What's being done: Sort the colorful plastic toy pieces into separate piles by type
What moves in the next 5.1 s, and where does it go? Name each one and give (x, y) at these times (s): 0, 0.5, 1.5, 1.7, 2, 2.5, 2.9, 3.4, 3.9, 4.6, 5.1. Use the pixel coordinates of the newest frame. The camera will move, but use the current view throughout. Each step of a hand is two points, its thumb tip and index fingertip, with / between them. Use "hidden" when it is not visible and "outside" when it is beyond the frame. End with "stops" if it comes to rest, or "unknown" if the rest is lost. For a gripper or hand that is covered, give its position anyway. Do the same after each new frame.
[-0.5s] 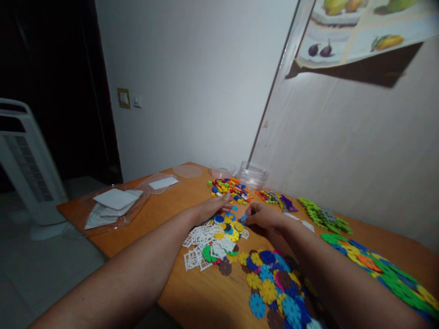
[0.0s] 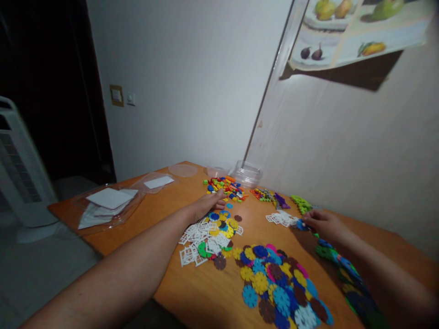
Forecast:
yellow flower disc: (233, 224) (233, 224) (252, 219) (267, 233) hidden hidden hidden hidden hidden hidden hidden
light blue flower disc: hidden hidden hidden hidden hidden hidden (234, 223) (233, 222) (244, 222) hidden hidden
pink flower disc: hidden hidden hidden hidden hidden hidden hidden hidden (234, 225) (234, 224) (264, 232)
right hand: (301, 219)/(305, 222) (307, 224)/(308, 227) (250, 215)/(259, 227) (265, 225)/(278, 236) (251, 223)/(257, 228) (233, 226)/(240, 222) (243, 230)/(250, 226) (235, 224)/(242, 222) (240, 216)/(250, 226) (232, 226)/(241, 224) (259, 228)/(269, 236)

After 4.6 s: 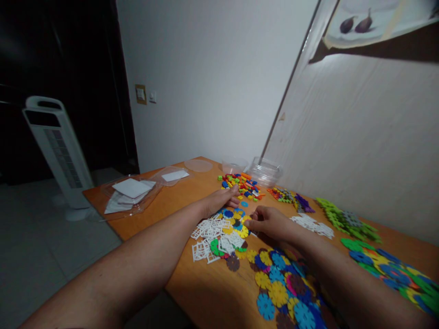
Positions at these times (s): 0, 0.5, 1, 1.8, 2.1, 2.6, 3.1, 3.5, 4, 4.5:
pink flower disc: (249, 223) (284, 236) hidden hidden hidden hidden hidden hidden hidden hidden
brown flower disc: (254, 217) (254, 217) (254, 217) (276, 222) hidden hidden hidden hidden hidden hidden
light blue flower disc: (245, 205) (245, 205) (245, 205) (245, 205) (245, 205) (260, 213) hidden hidden hidden hidden
yellow flower disc: hidden hidden hidden hidden hidden (248, 221) (248, 221) (249, 223) (282, 240) hidden
right hand: (247, 225)/(257, 224) (278, 230)/(290, 241) (255, 222)/(254, 217) (279, 224)/(282, 227) (250, 209)/(244, 207) (262, 213)/(265, 218) (278, 229)/(288, 237) (248, 225)/(254, 222) (282, 235)/(289, 237) (253, 231)/(259, 226)

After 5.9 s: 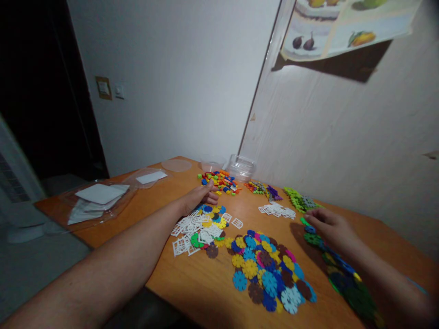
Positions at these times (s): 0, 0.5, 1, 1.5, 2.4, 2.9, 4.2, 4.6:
white square lattice piece: hidden hidden hidden (235, 222) (238, 220) (273, 208) hidden hidden
right hand: (305, 217)/(306, 221) (212, 252)/(213, 230) (227, 218)/(224, 214) (234, 216)/(228, 211) (240, 227)/(242, 222) (270, 204)/(273, 205) (264, 200)/(269, 204) (227, 211)/(235, 214)

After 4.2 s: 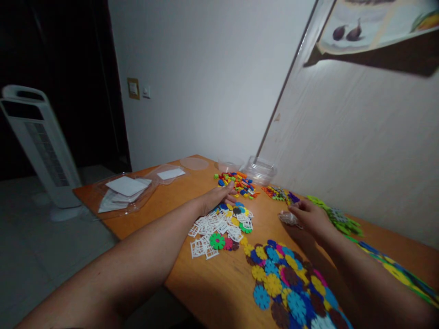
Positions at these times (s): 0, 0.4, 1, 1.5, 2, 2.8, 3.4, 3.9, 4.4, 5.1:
white square lattice piece: (244, 218) (243, 218) (254, 206) hidden hidden hidden hidden hidden hidden hidden
white square lattice piece: hidden hidden hidden (247, 215) (243, 218) (275, 203) hidden hidden hidden hidden
white square lattice piece: hidden hidden hidden hidden hidden (248, 223) (248, 221) (245, 218) (295, 215) hidden
right hand: (287, 208)/(291, 213) (245, 215)/(253, 218) (256, 203)/(261, 213) (274, 210)/(280, 217) (241, 216)/(248, 217) (279, 201)/(282, 207) (247, 218)/(255, 221) (244, 214)/(250, 218) (293, 208)/(298, 216) (248, 218)/(255, 220)

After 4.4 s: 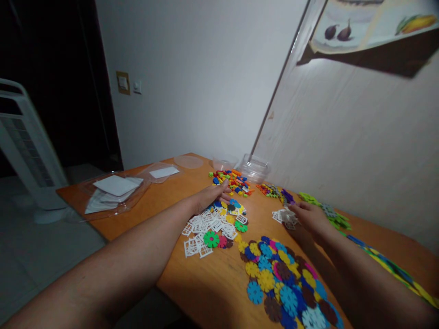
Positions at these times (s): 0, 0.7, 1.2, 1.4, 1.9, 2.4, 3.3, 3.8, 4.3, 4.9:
white square lattice piece: (241, 219) (242, 216) (281, 215) hidden hidden hidden hidden hidden hidden hidden
small green flower disc: (241, 226) (241, 226) (241, 226) (241, 224) (256, 216) hidden hidden hidden hidden hidden
left hand: (229, 181)/(233, 194) (228, 182)/(232, 194) (229, 182)/(233, 194) (228, 180)/(233, 193) (227, 180)/(232, 193) (226, 179)/(230, 192) (223, 176)/(228, 188) (229, 185)/(232, 191) (231, 186)/(234, 203) (230, 186)/(234, 200)
right hand: (286, 205)/(291, 212) (243, 216)/(249, 218) (277, 213)/(281, 217) (249, 225)/(250, 223) (262, 215)/(264, 224) (391, 254)/(390, 264) (284, 236)/(282, 240) (244, 214)/(242, 210) (246, 214)/(246, 214) (241, 213)/(244, 210)

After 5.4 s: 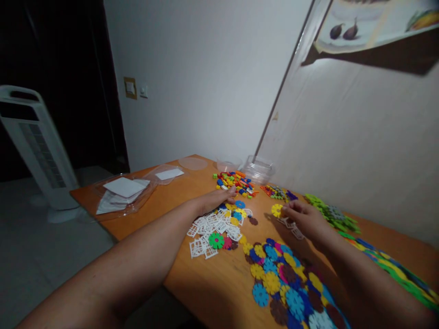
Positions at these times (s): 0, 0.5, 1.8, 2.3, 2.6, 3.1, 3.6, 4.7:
dark blue flower disc: hidden hidden (234, 200) (312, 218) hidden hidden hidden hidden
white square lattice piece: hidden hidden hidden (247, 212) (247, 212) (247, 212) (246, 211) (255, 206)
right hand: (283, 209)/(286, 214) (409, 255)/(409, 258) (235, 204)/(240, 201) (315, 211)/(320, 218) (413, 256)/(416, 261) (268, 218)/(269, 221) (249, 211)/(252, 213) (257, 209)/(261, 206)

